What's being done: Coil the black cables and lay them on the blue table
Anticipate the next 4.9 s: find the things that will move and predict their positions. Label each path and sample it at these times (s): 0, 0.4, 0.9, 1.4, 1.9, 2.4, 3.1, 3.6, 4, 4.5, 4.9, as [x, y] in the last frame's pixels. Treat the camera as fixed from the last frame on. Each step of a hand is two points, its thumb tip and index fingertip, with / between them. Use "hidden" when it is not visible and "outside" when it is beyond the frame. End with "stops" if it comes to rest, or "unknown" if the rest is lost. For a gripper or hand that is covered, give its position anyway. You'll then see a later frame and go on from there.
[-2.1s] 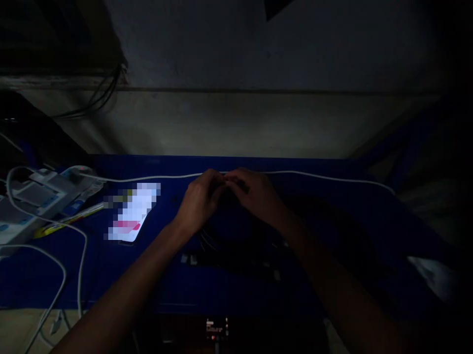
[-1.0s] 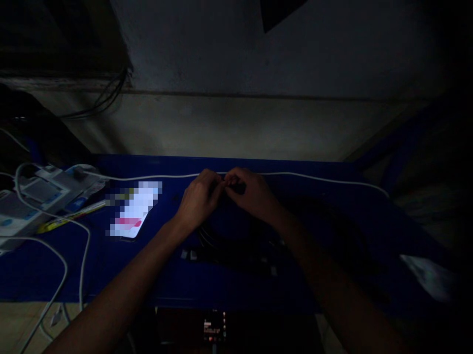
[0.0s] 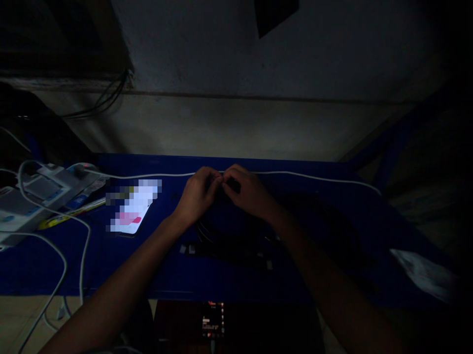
small black twist tie: hidden hidden hidden hidden hidden hidden hidden [222, 177] [220, 173] [206, 172] hidden
left hand: [220, 179]/[222, 178] [220, 179]/[222, 179] [219, 180]/[224, 176] [218, 181]/[227, 180] [221, 179]/[226, 177] [219, 178]/[221, 179] [219, 183]/[223, 175] [223, 181]/[225, 177] [219, 177]/[220, 175] [206, 167]/[208, 164] [191, 172]/[194, 169]
right hand: [224, 183]/[223, 185] [223, 183]/[224, 185] [224, 182]/[223, 186] [224, 182]/[224, 185] [224, 182]/[223, 183] [224, 184]/[224, 185] [225, 182]/[225, 184] [225, 180]/[225, 180] [222, 182]/[222, 175] [217, 189]/[218, 184] [219, 188]/[219, 183]

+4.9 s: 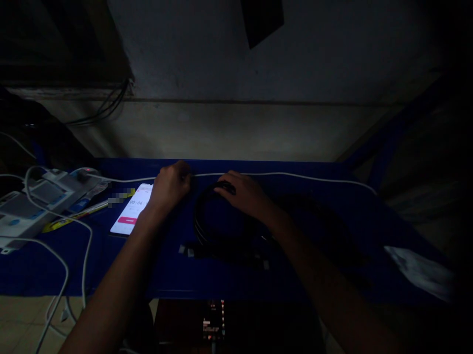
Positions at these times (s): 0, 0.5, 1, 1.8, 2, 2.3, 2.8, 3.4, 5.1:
coiled black cable: [226, 218] [225, 220] [238, 217] stops
coiled black cable: [321, 228] [321, 228] [321, 228] [321, 228] [321, 228] [321, 228] [321, 228] [333, 227] [333, 226]
left hand: [190, 175]/[193, 172] [184, 186]/[183, 184] [209, 176]/[211, 178] [214, 194]/[224, 185] [219, 193]/[230, 184] [221, 182]/[226, 179] [221, 179]/[223, 179] [228, 353]/[230, 345] [213, 306]/[204, 292]
right hand: [216, 189]/[217, 185] [217, 192]/[216, 189] [251, 189]/[248, 176] [319, 255]/[320, 241] [324, 256]/[323, 243] [335, 239]/[332, 229] [315, 206]/[312, 189] [324, 203]/[315, 199] [342, 193]/[339, 190]

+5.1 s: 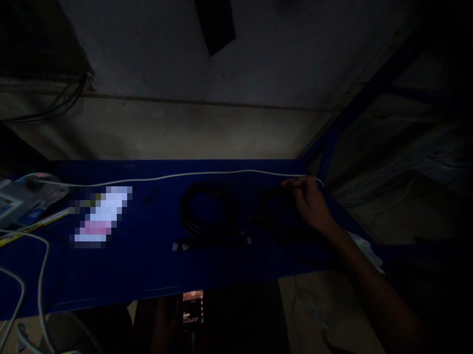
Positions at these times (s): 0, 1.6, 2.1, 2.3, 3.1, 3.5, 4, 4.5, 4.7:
coiled black cable: [285, 213] hidden hidden [173, 230] [207, 218] [202, 220] [202, 216] stops
left hand: [191, 298]/[183, 286] [164, 343]/[168, 315] [63, 348]/[153, 263] [138, 270]/[162, 244] [183, 236]/[168, 211] [183, 227]/[177, 203] [180, 226]/[182, 208] stops

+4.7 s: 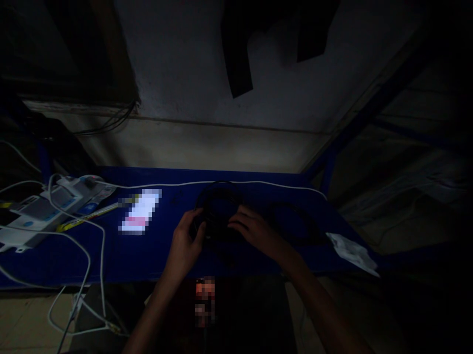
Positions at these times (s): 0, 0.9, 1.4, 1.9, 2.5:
left hand: [205, 222]/[206, 210] [204, 223]/[205, 213] [200, 232]/[199, 214] [196, 299]/[196, 289] [200, 299]/[200, 288]
right hand: [231, 225]/[228, 227] [225, 217]/[222, 217] [187, 190]/[188, 193] [175, 202]/[175, 197] [263, 228]/[263, 214]

